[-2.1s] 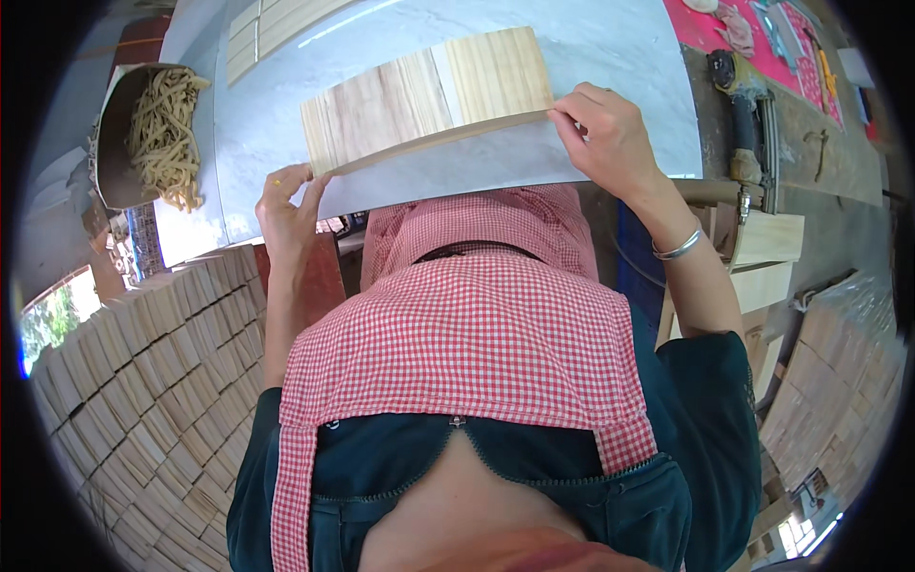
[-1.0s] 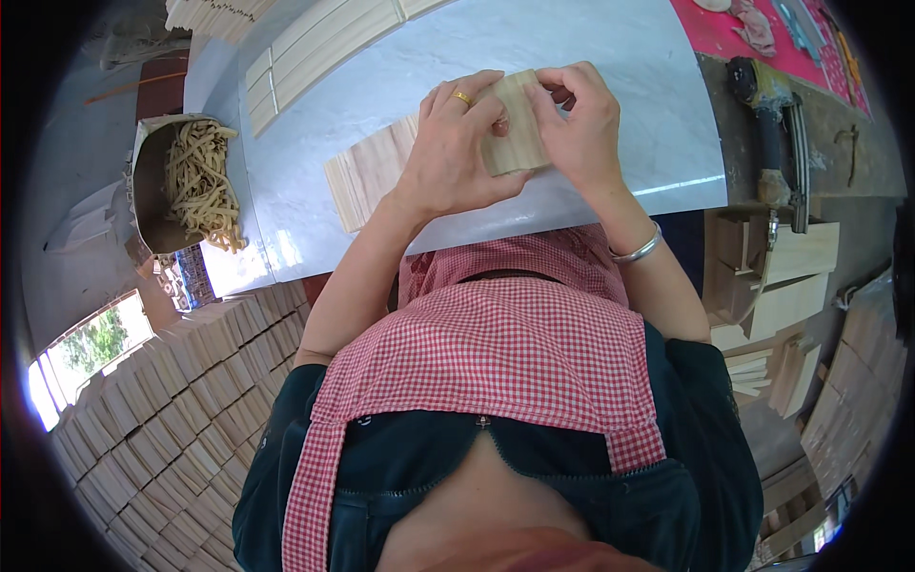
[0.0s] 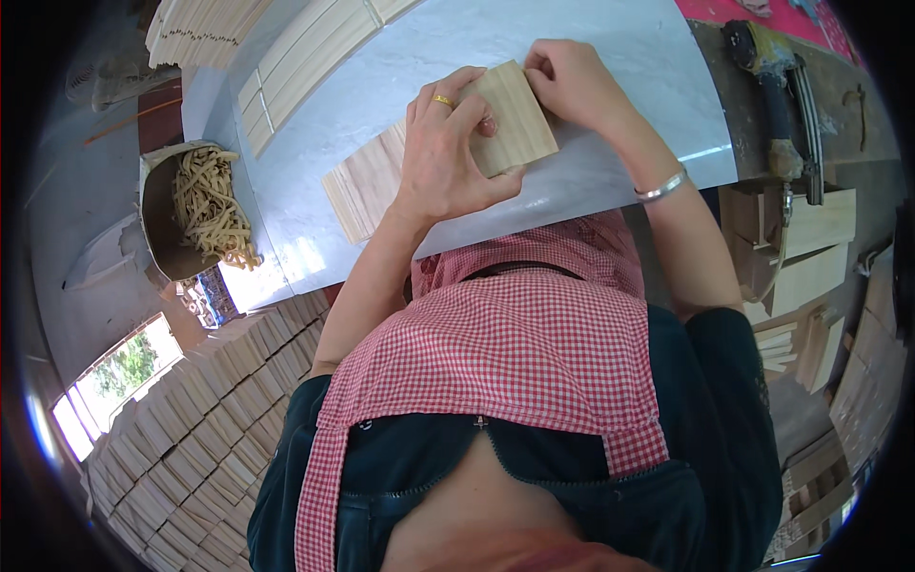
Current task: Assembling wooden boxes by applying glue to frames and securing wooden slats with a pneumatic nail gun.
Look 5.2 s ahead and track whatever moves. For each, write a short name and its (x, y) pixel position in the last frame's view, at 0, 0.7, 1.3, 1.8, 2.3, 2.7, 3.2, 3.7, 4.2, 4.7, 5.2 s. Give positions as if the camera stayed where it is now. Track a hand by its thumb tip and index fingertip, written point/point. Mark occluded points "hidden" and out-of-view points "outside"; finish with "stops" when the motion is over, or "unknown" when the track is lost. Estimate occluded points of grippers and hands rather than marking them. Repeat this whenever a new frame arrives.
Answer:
wooden box with slatted base: (436, 147) (438, 146) (434, 144) (435, 144) (438, 140) (445, 143) (452, 139) (453, 141) (459, 141) stops
yellow pneumatic nail gun: (776, 93) (776, 93) (776, 93) (776, 93) (767, 56) (783, 58) (660, 116) (654, 81) (639, 66) outside outside
left hand: (509, 166)/(484, 134) (508, 165)/(482, 135) (514, 159)/(483, 132) (523, 154)/(486, 125) (539, 124)/(505, 88) (551, 114)/(513, 68) (555, 115)/(522, 72) (552, 117)/(523, 74) (556, 120)/(526, 74) (553, 113)/(518, 69) (554, 118)/(519, 68)
right hand: (532, 67)/(536, 71) (567, 131)/(567, 125) (572, 153)/(572, 156) (594, 136)/(594, 125) (761, 90)/(790, 74) (781, 105)/(794, 106) (658, 170)/(676, 160) (644, 146)/(666, 145) (635, 128)/(662, 131) (586, 55)/(625, 58) (586, 27)/(630, 31)

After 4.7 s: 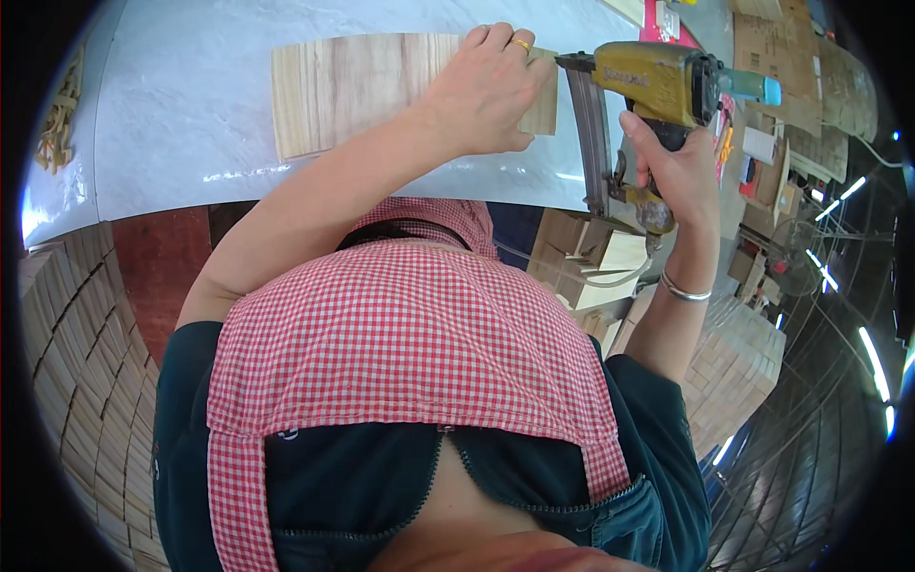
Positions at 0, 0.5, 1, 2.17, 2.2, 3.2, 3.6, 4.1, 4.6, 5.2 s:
wooden box with slatted base: (415, 89) (415, 91) (416, 84) (467, 66) (463, 67) (459, 56) (419, 41) (420, 50) (434, 63) (463, 64)
yellow pneumatic nail gun: (655, 92) (648, 68) (673, 125) (618, 154) (619, 152) (486, 152) (455, 97) (438, 57) outside (608, 13)
left hand: (522, 114)/(529, 68) (521, 118)/(530, 68) (312, 136)/(322, 80) (394, 114)/(395, 74) (390, 116)/(391, 74) (387, 121)/(384, 54) (394, 119)/(387, 4) (376, 103)/(334, 15) (396, 106)/(330, 20) (428, 110)/(409, 38)
right hand: (626, 120)/(633, 131) (631, 101)/(642, 117) (644, 153)/(654, 164) (586, 182)/(595, 183) (585, 182)/(594, 183) (473, 196)/(496, 174) (473, 150)/(501, 126) (480, 113)/(508, 82) (486, 52)/(517, 36) (601, 72)/(619, 74)

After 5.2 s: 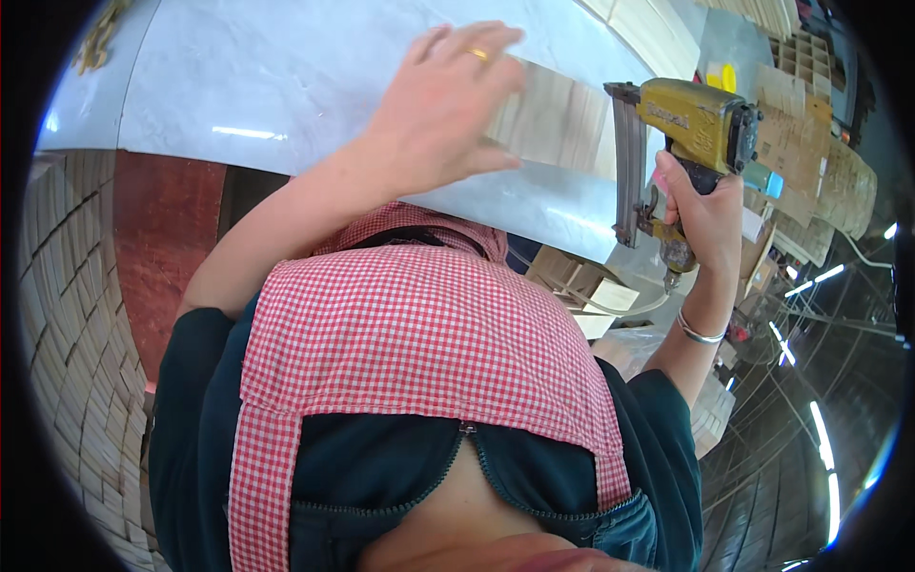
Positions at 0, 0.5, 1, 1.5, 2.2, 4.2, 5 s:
wooden box with slatted base: (550, 117) (558, 122) (555, 123) (469, 34) (247, 64) hidden hidden
yellow pneumatic nail gun: (691, 129) (680, 133) (684, 139) (669, 213) (651, 225) stops
left hand: (502, 145)/(514, 76) (528, 136)/(557, 102) (527, 138)/(557, 104) (423, 63)/(424, 25) (281, 176)/(285, 153) unknown
right hand: (657, 160)/(666, 162) (651, 164)/(660, 159) (657, 166)/(661, 172) (650, 233)/(671, 224) (492, 132)/(500, 101) (404, 38)/(409, 2) (620, 109)/(628, 99)

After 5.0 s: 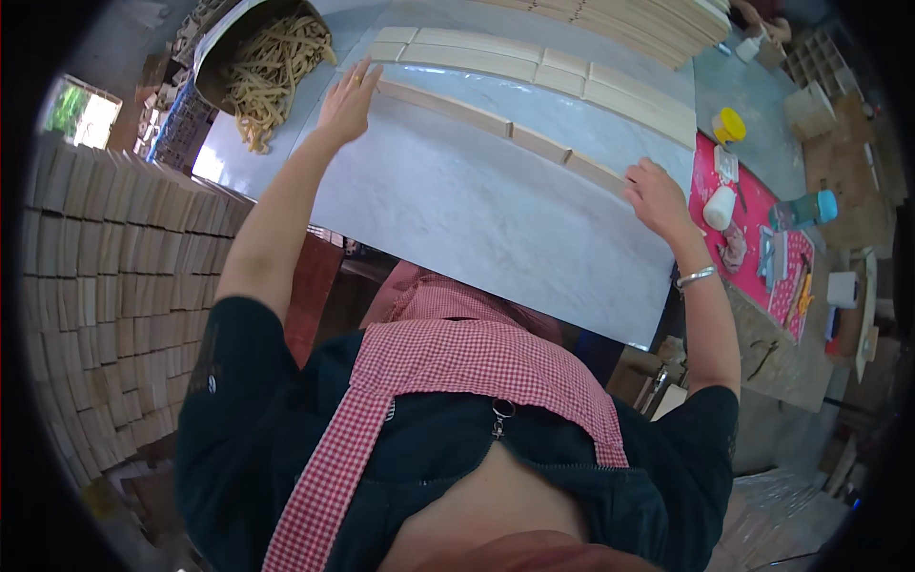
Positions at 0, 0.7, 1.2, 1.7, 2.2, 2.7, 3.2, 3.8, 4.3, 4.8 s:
folding wooden box frame: (493, 124) (486, 119) (472, 173) (475, 179) (472, 179) (470, 179) (452, 179) (441, 186) (455, 190) (462, 177)
tan rubber band: hidden hidden hidden hidden hidden hidden hidden (340, 53) (377, 76) (406, 139)
left hand: (357, 98)/(374, 67) (371, 153)/(383, 139) (402, 147)/(412, 131) (411, 153)/(415, 136) (406, 207)/(403, 139) (402, 201)/(404, 136) (421, 208)/(405, 145) (418, 222)/(414, 154) (427, 219)/(421, 156) (412, 212)/(405, 141)
right hand: (626, 192)/(630, 181) (560, 176)/(557, 160) (497, 208)/(508, 193) (493, 209)/(508, 204) (497, 213)/(509, 204) (394, 193)/(415, 195) (424, 215)/(401, 207) (348, 53)/(357, 47) (364, 43)/(374, 42) (400, 143)/(405, 141)

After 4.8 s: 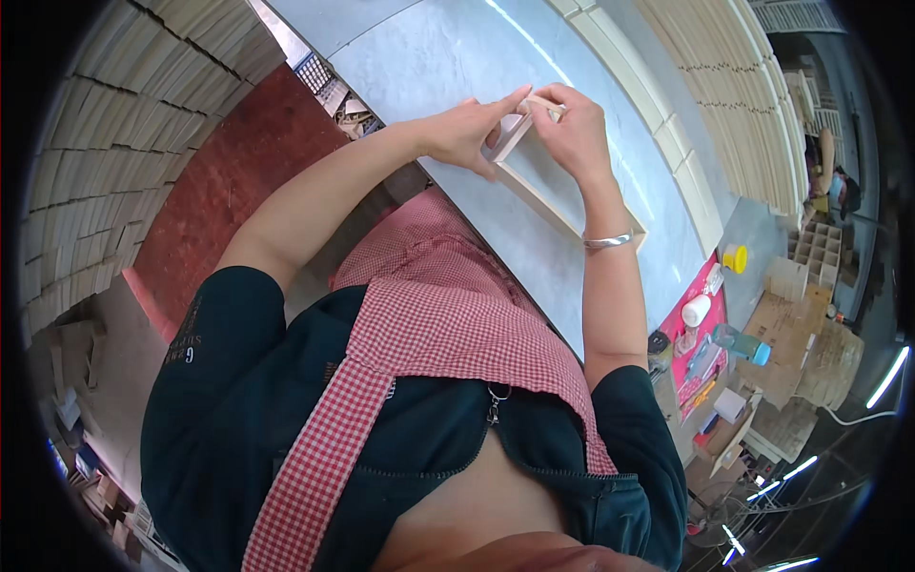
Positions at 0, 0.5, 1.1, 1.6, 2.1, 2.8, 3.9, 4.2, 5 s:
folding wooden box frame: (565, 179) (571, 194) (562, 190) (571, 190) (570, 191) (552, 188) (580, 189) stops
tan rubber band: (543, 107) (534, 160) hidden hidden hidden hidden hidden hidden hidden
white glue bottle with red nozzle: (696, 310) (696, 310) (696, 310) (696, 310) (696, 310) (696, 310) (629, 238) (581, 200) (609, 162)
left hand: (489, 173)/(529, 102) (489, 171)/(529, 109) (468, 167)/(515, 103) (492, 149)/(492, 130) (487, 140)/(485, 137) (463, 136)/(465, 131) (534, 257)/(564, 226) (533, 263)/(556, 229) (533, 266)/(551, 235)
right hand: (538, 107)/(538, 107) (466, 204)/(476, 200) (626, 264)/(643, 236) (614, 261)/(633, 235) (612, 262)/(632, 238) (619, 258)/(638, 241) (626, 246)/(648, 240) (578, 203)/(605, 197) (612, 155)/(622, 167)

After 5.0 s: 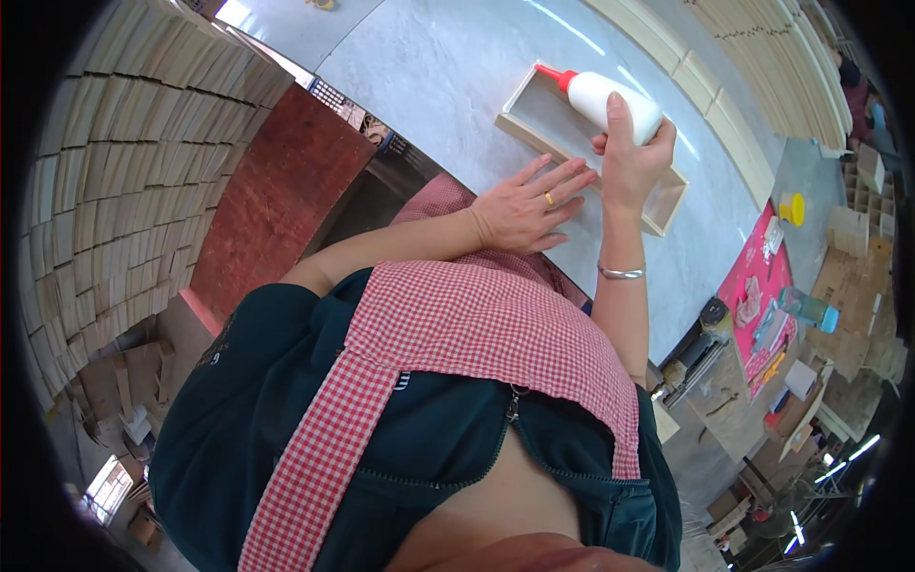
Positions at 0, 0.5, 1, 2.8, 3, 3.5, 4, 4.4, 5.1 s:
folding wooden box frame: (590, 146) (590, 146) (590, 146) (590, 146) (590, 146) (590, 146) (590, 146) (590, 146) (627, 144)
white glue bottle with red nozzle: (612, 106) (648, 132) (700, 197) (591, 148) (611, 165) (683, 245) (715, 290) (760, 289) (774, 269)
left hand: (562, 236)/(576, 200) (561, 235)/(574, 200) (557, 232)/(571, 198) (561, 230)/(570, 197) (561, 231)/(569, 198) (559, 228)/(572, 195) (555, 226)/(568, 195) (495, 190)/(508, 165) (564, 71)/(546, 64)
right hand: (614, 99)/(635, 112) (655, 124)/(669, 142) (710, 193)/(713, 209) (596, 142)/(619, 144) (613, 155)/(640, 158) (688, 235)/(699, 242) (717, 281)/(720, 287) (749, 288)/(756, 302) (720, 226)/(689, 211)

